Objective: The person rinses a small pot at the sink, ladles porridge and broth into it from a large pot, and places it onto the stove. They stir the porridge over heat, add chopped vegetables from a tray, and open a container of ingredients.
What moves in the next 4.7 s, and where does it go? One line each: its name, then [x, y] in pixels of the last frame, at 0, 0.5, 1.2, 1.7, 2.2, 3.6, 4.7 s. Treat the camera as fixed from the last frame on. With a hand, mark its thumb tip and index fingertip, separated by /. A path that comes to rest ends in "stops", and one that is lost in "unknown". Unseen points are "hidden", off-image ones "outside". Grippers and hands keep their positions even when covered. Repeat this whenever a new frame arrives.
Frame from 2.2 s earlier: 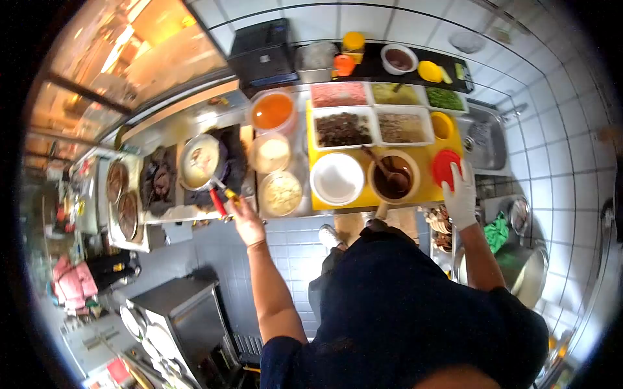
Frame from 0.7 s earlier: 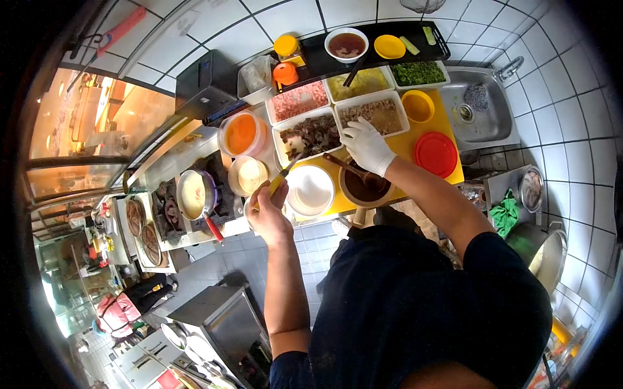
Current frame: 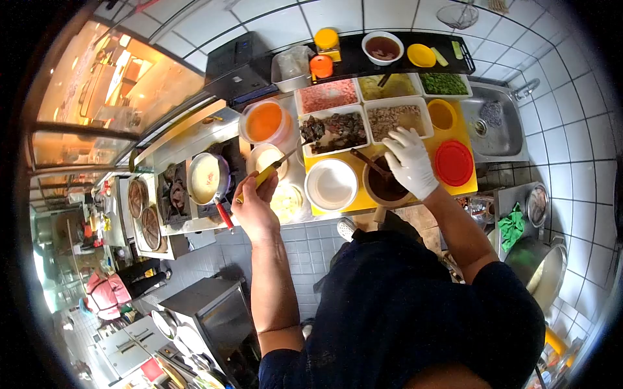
metal ladle with yellow handle: [280, 161] [192, 203] [187, 220] [204, 206] [191, 214] [184, 218] hidden
left hand: [248, 179]/[255, 173] [185, 221]/[189, 215] [203, 236]/[199, 226] [219, 226]/[215, 213] [195, 220]/[197, 217] [180, 219]/[183, 216] [220, 234]/[216, 218]
right hand: [390, 153]/[388, 141] [428, 177]/[428, 164] [431, 195]/[433, 182] [433, 187]/[434, 173] [434, 197]/[438, 184] [449, 216]/[455, 204] [458, 188]/[463, 174]

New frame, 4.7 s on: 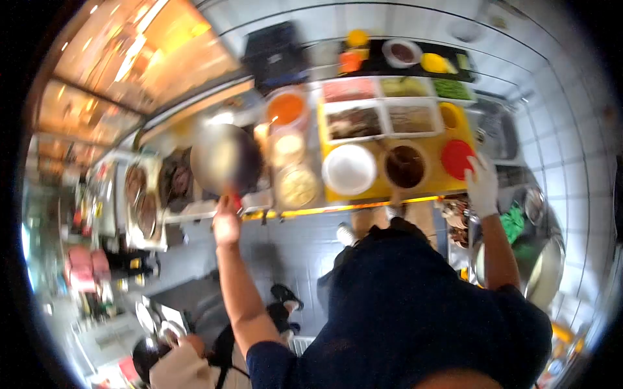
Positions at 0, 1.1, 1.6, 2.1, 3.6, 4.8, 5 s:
metal ladle with yellow handle: hidden [424, 121] [447, 113] [417, 111] [241, 141] [207, 178] [207, 180]
white tray of chopped green vegetables: [452, 89] [456, 91] [495, 111] [478, 117] [295, 121] [279, 129] [280, 131]
left hand: [232, 210]/[230, 191] [411, 153]/[410, 142] [437, 131]/[432, 126] [391, 160]/[389, 146] [204, 159]/[212, 154] [221, 206]/[219, 195] [221, 208]/[219, 198]
right hand: [470, 170]/[473, 158] [477, 97]/[473, 99] [510, 129]/[507, 130] [496, 145]/[497, 145] [323, 131]/[324, 136] [311, 136]/[312, 137] [311, 138]/[312, 140]

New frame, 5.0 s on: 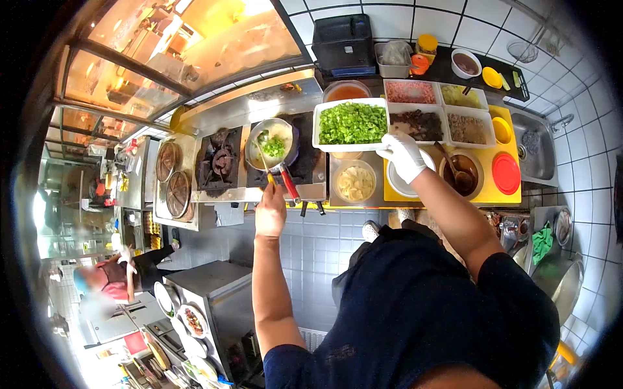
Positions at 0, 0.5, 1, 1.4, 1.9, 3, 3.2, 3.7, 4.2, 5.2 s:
metal ladle with yellow handle: [266, 165] [246, 168] [320, 159] [312, 160] [328, 152] [271, 147] [252, 157] [278, 169] [282, 165] [292, 151]
white tray of chopped green vegetables: [352, 124] [346, 127] [345, 125] [351, 128] [351, 127] [351, 124] [355, 124] [469, 141] [552, 156] [501, 108]
left hand: [278, 197]/[277, 187] [243, 193]/[243, 186] [326, 213]/[330, 199] [286, 180]/[292, 174] [319, 170]/[320, 157] [229, 175]/[237, 167] [218, 186]/[226, 178] [286, 188]/[286, 177] [290, 176]/[287, 170] [295, 162]/[287, 157]
right hand: [385, 137]/[386, 139] [379, 139]/[380, 142] [377, 139]/[379, 141] [382, 140]/[383, 142] [380, 137]/[381, 141] [381, 137]/[382, 137] [390, 140]/[390, 141] [501, 175]/[494, 170] [563, 185]/[559, 183] [519, 117]/[516, 120]

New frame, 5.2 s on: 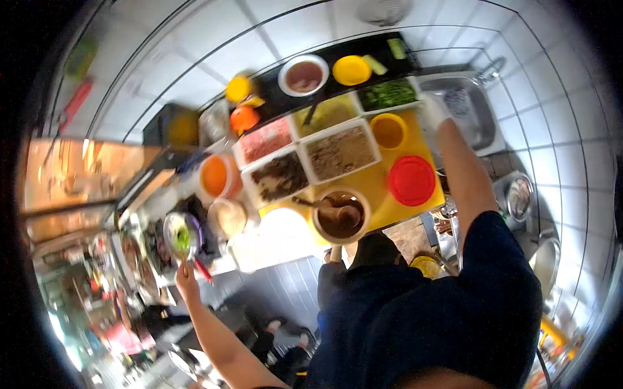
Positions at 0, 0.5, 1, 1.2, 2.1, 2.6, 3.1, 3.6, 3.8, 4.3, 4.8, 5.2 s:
metal ladle with yellow handle: [184, 255] [164, 271] [167, 272] [166, 274] [169, 266] [165, 269] [169, 272] [172, 269] [167, 267] [162, 266] [164, 270] [171, 270]
left hand: [188, 265]/[184, 259] [169, 281]/[167, 276] [166, 284]/[166, 279] [165, 289]/[165, 283] [170, 275]/[171, 273] [167, 275]/[168, 272] [166, 277]/[168, 274] [168, 278]/[169, 275] [167, 274]/[168, 271] [166, 275]/[168, 274] stops
right hand: [419, 96]/[416, 99] [464, 150]/[463, 148] [405, 273]/[412, 272] [392, 276]/[395, 276] [369, 266]/[373, 264] [363, 269]/[371, 262] [369, 272]/[374, 269] [368, 276]/[366, 278] [364, 276]/[364, 279] [369, 273]/[370, 276] stops

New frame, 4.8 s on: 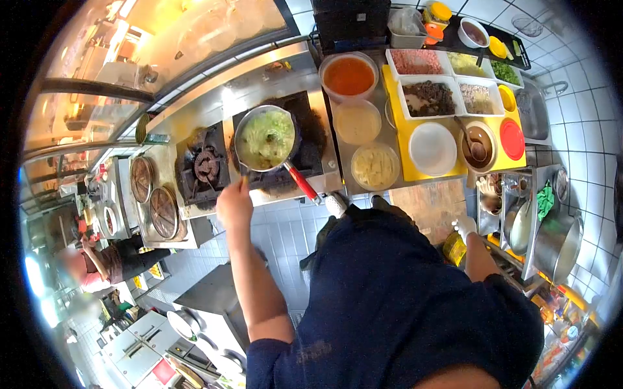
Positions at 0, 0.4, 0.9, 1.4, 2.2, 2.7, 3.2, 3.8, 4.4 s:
metal ladle with yellow handle: [247, 171] [263, 172] [256, 179] [285, 168] [265, 185] [262, 180] [260, 187] [257, 196] [379, 178]
left hand: [248, 180]/[247, 180] [253, 183]/[250, 185] [259, 219]/[260, 204] [308, 203]/[303, 189] [274, 199]/[272, 192] [245, 208]/[248, 198] [276, 213]/[272, 200] [280, 230]/[275, 216] [376, 210]/[361, 190]
right hand: [455, 219]/[451, 222] [453, 220]/[452, 223] [455, 221]/[451, 223] [458, 220]/[456, 222] [455, 218]/[453, 220] [466, 201]/[464, 204] [467, 204]/[465, 206] [449, 262]/[450, 262] [456, 265]/[455, 265]

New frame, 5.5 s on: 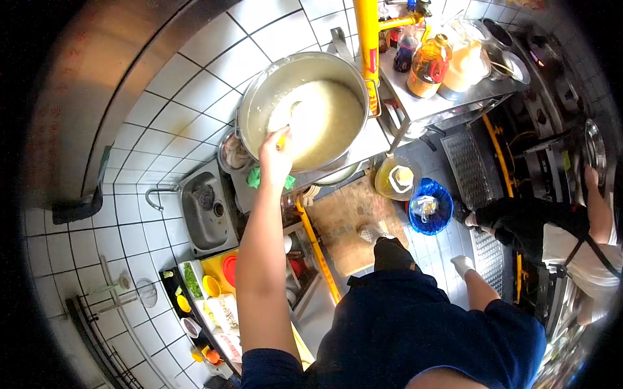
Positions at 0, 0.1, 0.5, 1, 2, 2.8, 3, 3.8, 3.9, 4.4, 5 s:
metal ladle with yellow handle: [288, 126] [278, 128] [273, 146] [262, 159] [268, 158] [278, 160] [270, 173] outside outside outside outside
left hand: [287, 136]/[287, 128] [269, 135]/[271, 130] [249, 157]/[256, 155] [249, 160]/[253, 158] [240, 168]/[247, 166] [259, 160]/[263, 159] [252, 181]/[258, 176] outside outside outside outside
right hand: [454, 263]/[452, 261] [454, 258]/[452, 256] [452, 248]/[451, 246] [452, 245]/[450, 242] [450, 245]/[449, 244] [452, 242]/[451, 240] [447, 236]/[448, 235] [354, 259]/[355, 258] [349, 275]/[350, 272] [357, 288]/[358, 284] [330, 282]/[331, 276]

